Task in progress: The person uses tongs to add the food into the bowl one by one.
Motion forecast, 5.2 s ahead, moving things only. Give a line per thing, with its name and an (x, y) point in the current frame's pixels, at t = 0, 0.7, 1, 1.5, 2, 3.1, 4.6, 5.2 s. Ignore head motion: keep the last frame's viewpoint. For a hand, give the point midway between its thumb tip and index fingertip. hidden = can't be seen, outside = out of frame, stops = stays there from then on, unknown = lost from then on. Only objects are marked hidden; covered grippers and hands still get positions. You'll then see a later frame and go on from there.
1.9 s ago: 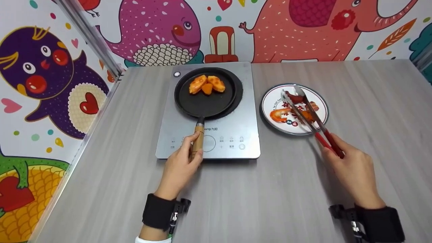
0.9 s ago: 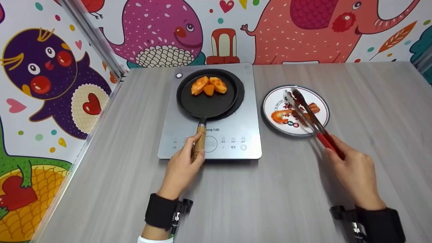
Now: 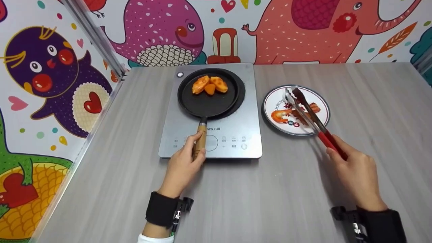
metal tongs with red handles: (317, 125) (322, 125) (322, 125) (319, 122) (309, 112) (253, 104) (224, 117) (225, 113)
dark red meat piece: (296, 99) (298, 99) (298, 99) (296, 96) (282, 83) (223, 77) (194, 100) (192, 107)
right hand: (330, 145) (333, 146) (334, 146) (332, 143) (323, 133) (270, 125) (241, 133) (244, 129)

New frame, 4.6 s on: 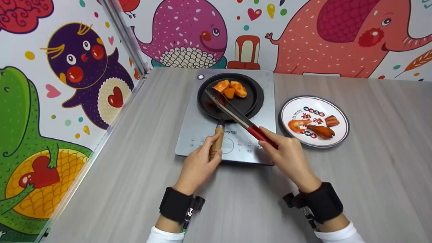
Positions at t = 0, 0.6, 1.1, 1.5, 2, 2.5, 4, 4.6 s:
metal tongs with red handles: (243, 121) (244, 117) (246, 116) (249, 117) (277, 124) (303, 135) (330, 146) (324, 143)
right hand: (259, 138) (262, 135) (265, 135) (273, 139) (300, 147) (323, 157) (352, 168) (341, 167)

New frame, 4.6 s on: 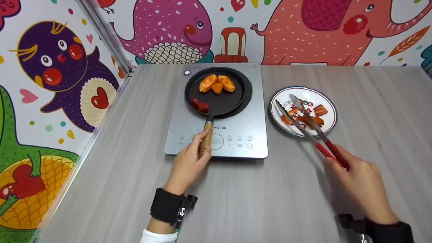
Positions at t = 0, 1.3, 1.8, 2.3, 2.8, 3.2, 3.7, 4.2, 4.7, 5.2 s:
metal tongs with red handles: (313, 133) (312, 134) (306, 135) (308, 134) (310, 128) (309, 124) (305, 118) (290, 109) (268, 106) (247, 108)
orange shrimp: (288, 117) (288, 117) (287, 117) (286, 117) (289, 114) (287, 109) (283, 101) (268, 93) (245, 92) (225, 96)
right hand: (331, 156) (328, 157) (322, 158) (323, 156) (327, 153) (325, 150) (321, 143) (306, 133) (284, 130) (265, 129)

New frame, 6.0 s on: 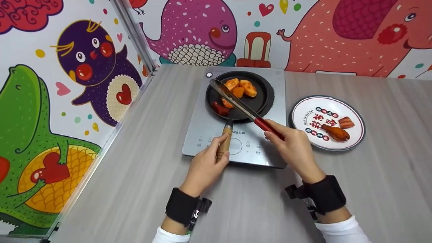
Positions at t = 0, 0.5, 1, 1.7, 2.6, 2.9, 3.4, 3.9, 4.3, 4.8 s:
metal tongs with red handles: (248, 111) (246, 112) (249, 111) (277, 92) (328, 110) (369, 120) (411, 140) (403, 142) (409, 132) (393, 148)
right hand: (265, 130) (263, 129) (266, 128) (288, 119) (327, 148) (366, 152) (407, 163) (406, 158) (415, 152) (407, 161)

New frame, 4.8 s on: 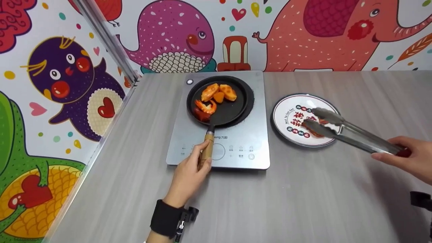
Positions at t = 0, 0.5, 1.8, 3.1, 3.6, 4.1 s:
metal tongs with red handles: (368, 140) (368, 144) (356, 144) (344, 136) (332, 135) (307, 131)
brown chicken drumstick: (315, 130) (315, 130) (312, 125) (296, 110) (282, 108) (259, 107)
right hand: (381, 151) (379, 154) (361, 152) (344, 144) (331, 142) (308, 137)

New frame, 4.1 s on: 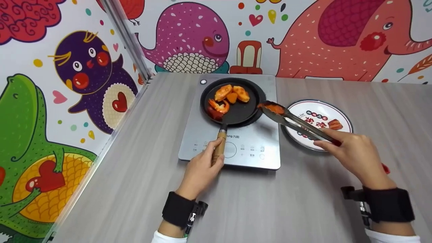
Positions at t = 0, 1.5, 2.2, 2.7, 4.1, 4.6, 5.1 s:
metal tongs with red handles: (319, 134) (277, 127) (276, 127) (276, 129) (300, 128) (322, 134) (348, 139)
brown chicken drumstick: (273, 109) (238, 107) (237, 108) (235, 112) stops
right hand: (319, 140) (276, 132) (273, 132) (271, 134) (295, 131) (316, 135) (343, 143)

